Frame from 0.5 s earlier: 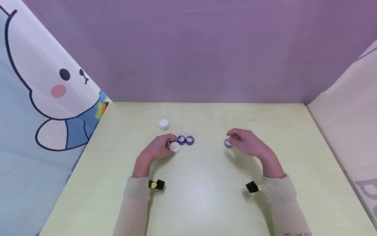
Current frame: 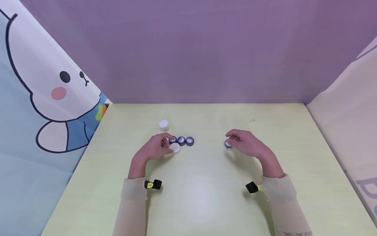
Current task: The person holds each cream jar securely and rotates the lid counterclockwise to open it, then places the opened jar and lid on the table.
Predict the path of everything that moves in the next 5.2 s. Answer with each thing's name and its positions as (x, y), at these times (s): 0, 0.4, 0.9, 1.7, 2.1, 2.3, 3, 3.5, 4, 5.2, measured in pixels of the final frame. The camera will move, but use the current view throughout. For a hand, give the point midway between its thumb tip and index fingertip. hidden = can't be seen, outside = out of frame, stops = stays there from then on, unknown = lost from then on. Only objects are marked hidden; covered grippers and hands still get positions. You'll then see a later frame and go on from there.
small white cream jar: (164, 127) (164, 127) (164, 127) (164, 127) (164, 127) (163, 126) (165, 122) (178, 128) (191, 132) (211, 140)
white jar lid: (164, 123) (164, 123) (164, 123) (164, 124) (164, 124) (163, 123) (166, 118) (180, 125) (195, 130) (217, 140)
left hand: (172, 145) (164, 133) (158, 122) (163, 126) (163, 126) (162, 125) (166, 121) (179, 127) (193, 132) (212, 142)

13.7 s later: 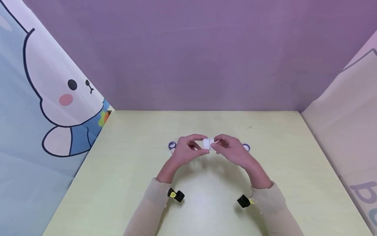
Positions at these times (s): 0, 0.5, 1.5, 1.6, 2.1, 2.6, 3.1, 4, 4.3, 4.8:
white jar lid: (211, 144) (212, 143) (216, 143) (218, 142) (226, 138) (231, 135) (239, 133) (243, 137) stops
right hand: (211, 144) (211, 144) (213, 144) (215, 143) (224, 139) (228, 136) (235, 133) (240, 136) stops

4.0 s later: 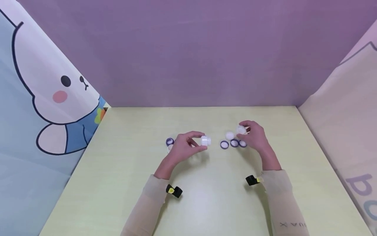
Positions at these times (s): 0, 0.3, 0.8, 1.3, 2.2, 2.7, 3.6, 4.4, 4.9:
small white cream jar: (206, 141) (206, 142) (205, 141) (204, 141) (204, 141) (204, 141) (194, 141) (184, 137) (181, 137)
left hand: (205, 142) (205, 143) (204, 142) (204, 142) (203, 142) (203, 142) (194, 143) (185, 137) (182, 137)
right hand: (238, 129) (239, 131) (238, 132) (238, 133) (237, 136) (238, 135) (229, 127) (226, 132) (226, 133)

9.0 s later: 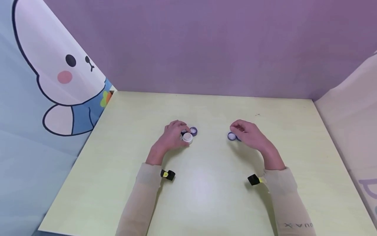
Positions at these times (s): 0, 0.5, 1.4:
left hand: (188, 139) (188, 134) (192, 131)
right hand: (230, 128) (221, 134) (221, 131)

